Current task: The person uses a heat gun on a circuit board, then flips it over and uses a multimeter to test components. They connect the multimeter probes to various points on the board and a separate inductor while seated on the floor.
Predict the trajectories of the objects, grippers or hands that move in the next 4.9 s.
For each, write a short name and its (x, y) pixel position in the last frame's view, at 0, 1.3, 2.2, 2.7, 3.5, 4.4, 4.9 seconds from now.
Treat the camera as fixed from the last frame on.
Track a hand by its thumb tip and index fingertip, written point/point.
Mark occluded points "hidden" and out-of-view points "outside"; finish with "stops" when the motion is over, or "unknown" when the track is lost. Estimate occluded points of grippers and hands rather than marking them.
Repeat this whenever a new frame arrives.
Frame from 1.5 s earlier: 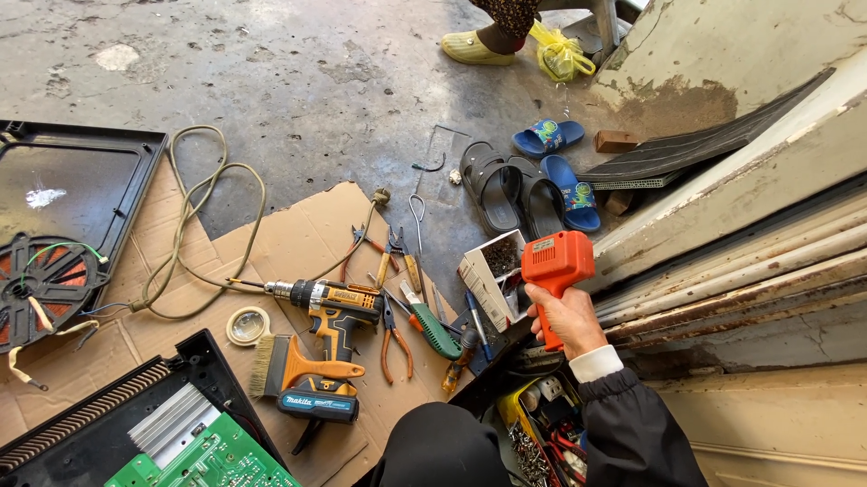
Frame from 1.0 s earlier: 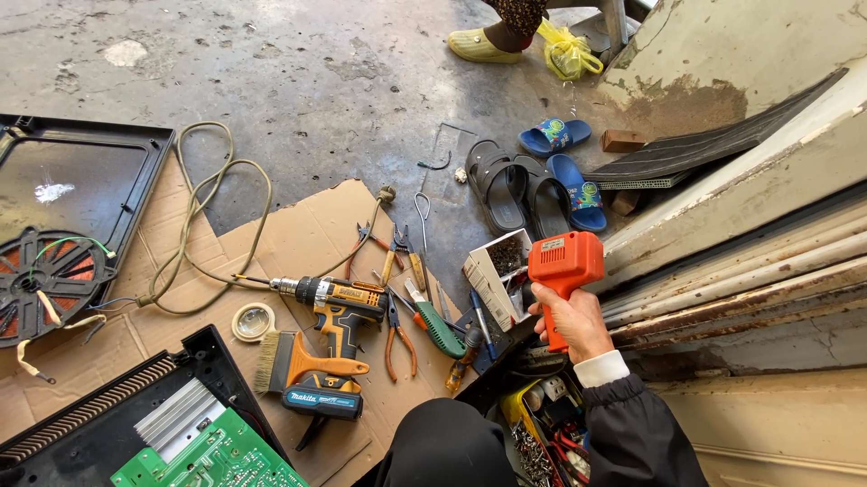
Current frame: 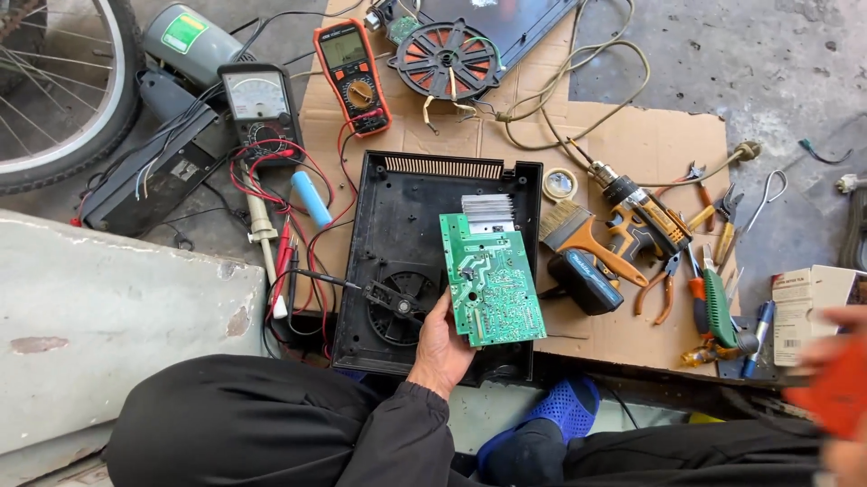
orange soldering gun: (837, 390) (565, 331) (571, 332) (571, 331) (577, 332) (571, 321) (578, 324)
left hand: (453, 283)/(472, 274) (445, 279)/(469, 274) (448, 280)/(475, 272) (448, 280)/(478, 273) (450, 277)/(489, 271) (475, 292)/(500, 286) (469, 292)/(492, 283)
right hand: (837, 342)/(820, 317) (527, 346)/(524, 353) (530, 345)/(528, 347) (528, 344)/(528, 346) (533, 344)/(533, 346) (531, 338)/(535, 337) (539, 340)/(538, 345)

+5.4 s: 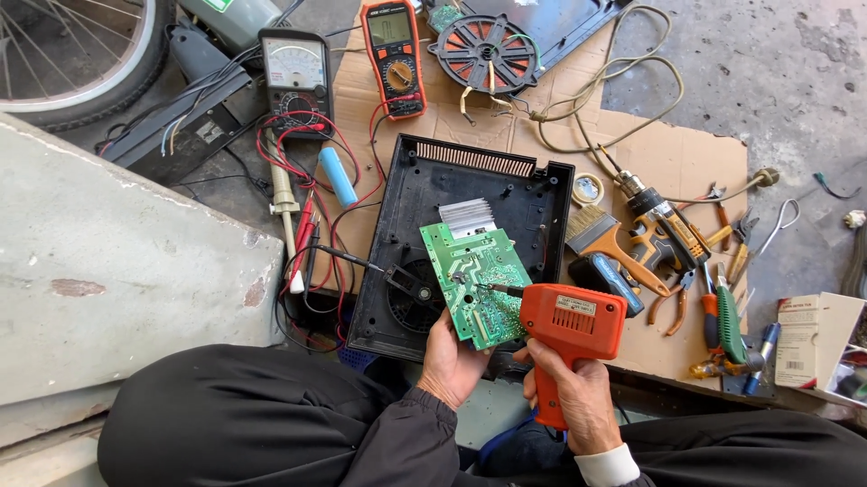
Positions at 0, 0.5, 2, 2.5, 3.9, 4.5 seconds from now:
orange soldering gun: (569, 326) (558, 317) (537, 323) (535, 325) (524, 329) (523, 328)
left hand: (459, 297)/(482, 284) (461, 306)/(477, 292) (420, 285)/(469, 271) stops
right hand: (534, 343)/(528, 339) (531, 339)/(529, 326) (519, 341)/(521, 338) (516, 344)/(520, 338) (509, 350)/(519, 321) (508, 351)/(518, 322)

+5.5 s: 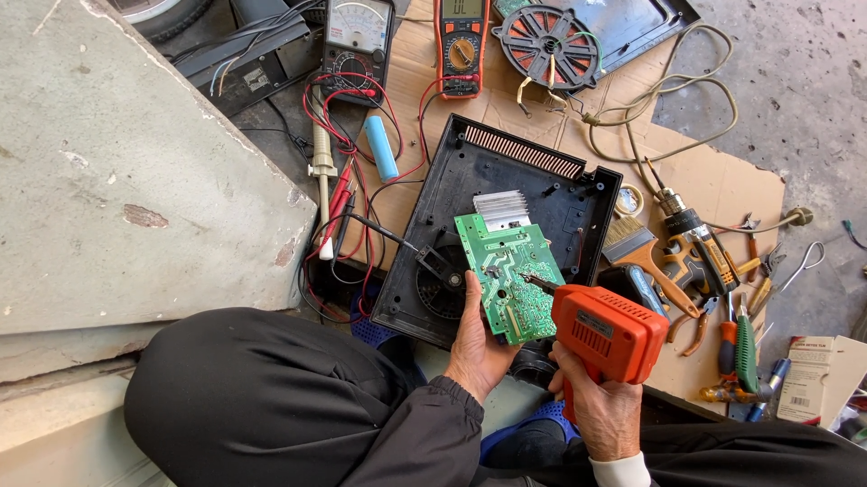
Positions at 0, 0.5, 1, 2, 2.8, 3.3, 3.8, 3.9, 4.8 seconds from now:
orange soldering gun: (606, 335) (633, 334) outside outside stops
circuit board with heatsink: (511, 271) (517, 272) (521, 272) (534, 271) (538, 262) (576, 265) (568, 283) (566, 283) (546, 275)
left hand: (468, 272)/(509, 265) (474, 273)/(518, 262) (489, 272)/(513, 262) (501, 267)/(521, 265) (495, 273)/(535, 275) (554, 273)/(589, 274) (513, 270)/(515, 252) (509, 277)/(502, 257) (517, 290)/(497, 267)
right hand: (559, 347)/(563, 337) (586, 339)/(586, 336) outside outside/(862, 387) (539, 329)/(550, 294) (613, 320)/(614, 301) (641, 334)/(623, 323) (636, 341)/(627, 326) (599, 324)/(585, 309)

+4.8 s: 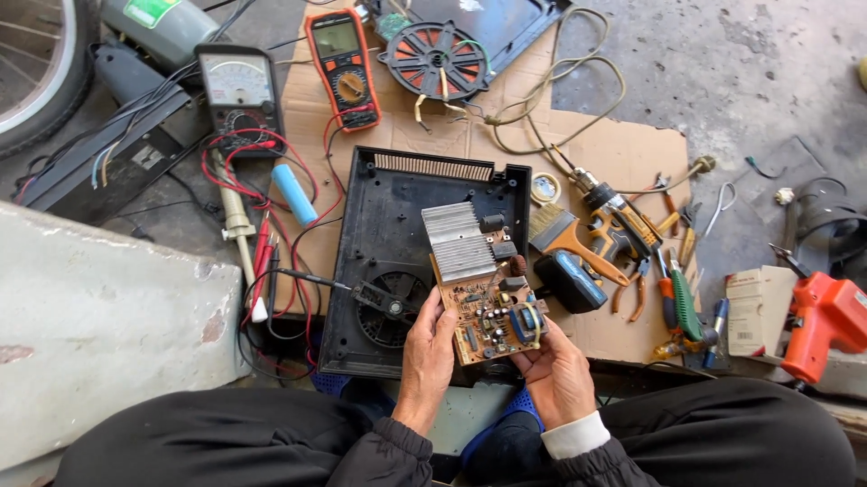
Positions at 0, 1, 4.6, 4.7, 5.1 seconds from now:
circuit board with heatsink: (482, 284) (482, 305) (486, 299) stops
left hand: (453, 310)/(435, 288) (469, 339)/(445, 314) (315, 196)/(301, 209) (330, 231)/(304, 240) (305, 241)/(288, 264)
right hand: (544, 319)/(529, 307) (544, 343)/(535, 338) unknown

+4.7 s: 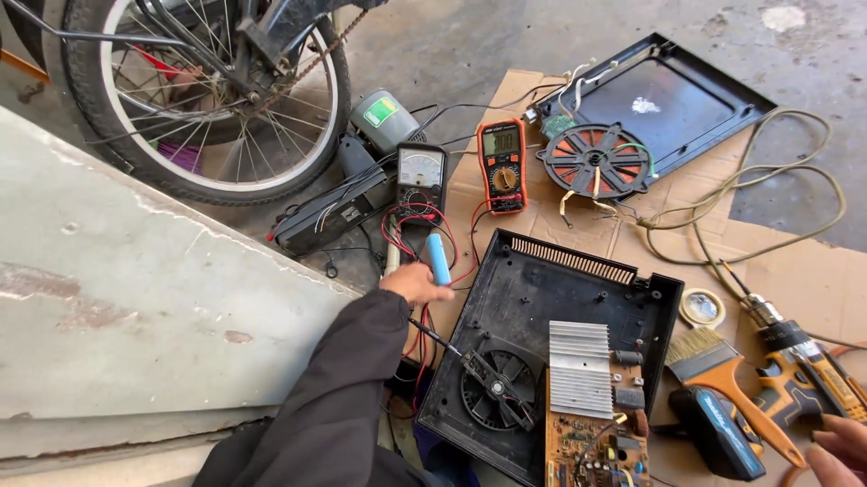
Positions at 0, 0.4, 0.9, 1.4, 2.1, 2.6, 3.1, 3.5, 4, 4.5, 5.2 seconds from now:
red multimeter probe: hidden hidden (407, 282) (430, 257) (379, 311) (525, 384) (609, 462) outside outside (661, 472) (648, 468)
black multimeter probe: hidden hidden hidden hidden hidden (457, 441) (549, 468) (564, 464) (579, 459) (588, 445) (592, 447)
left hand: (456, 296)/(433, 298) (435, 298)/(417, 314) (418, 241)/(413, 251) (426, 232)/(418, 209) (389, 373)/(408, 402) (322, 394)/(368, 396) (487, 482)/(490, 454) (530, 453)/(542, 434) (582, 466)/(582, 454) (592, 461)/(591, 451) (591, 457)/(594, 448)
right hand: (803, 449)/(819, 419) (820, 484)/(837, 453) (759, 464)/(766, 439) (410, 376)/(441, 323) (366, 286)/(358, 286) (530, 407)/(472, 383) (559, 466)/(543, 448) outside outside (659, 479)/(661, 460) (654, 477)/(649, 461)

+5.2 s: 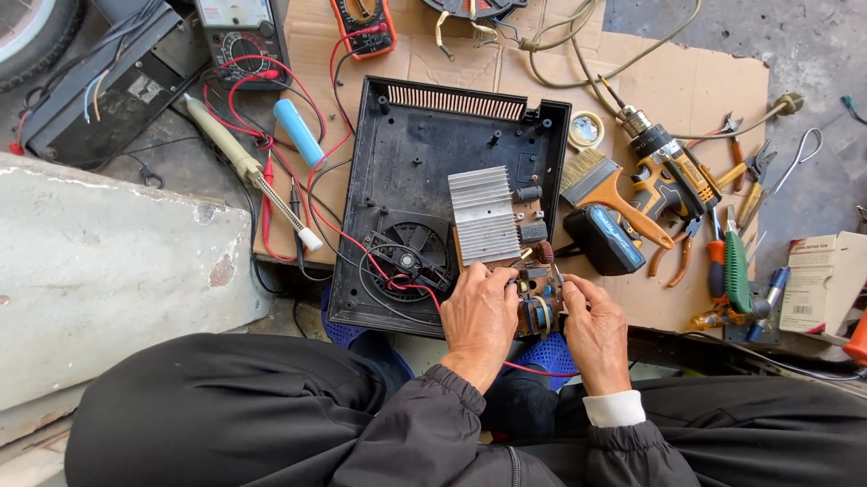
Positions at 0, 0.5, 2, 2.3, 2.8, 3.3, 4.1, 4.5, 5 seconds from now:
red multimeter probe: (561, 283) (555, 284) (558, 281) (557, 278) (556, 270) (557, 274) (584, 293) (591, 296) (559, 280)
black multimeter probe: (512, 281) (500, 282) (503, 286) (505, 285) (504, 282) (497, 278) (504, 276) (498, 275) (472, 268)
left hand: (513, 290)/(514, 281) (514, 286)/(516, 277) (511, 290)/(513, 282) (512, 289)/(515, 279) (515, 286)/(515, 277) (513, 281)/(513, 273) (518, 281)/(516, 274) (515, 279)/(515, 272) (479, 273)/(485, 267)
right hand: (568, 288)/(560, 277) (563, 289)/(554, 278) (545, 282)/(551, 268) (546, 279)/(550, 266) (561, 276)/(550, 264) (564, 282)/(556, 270) (583, 288)/(575, 291) (581, 296)/(572, 300) (572, 283)/(540, 275)

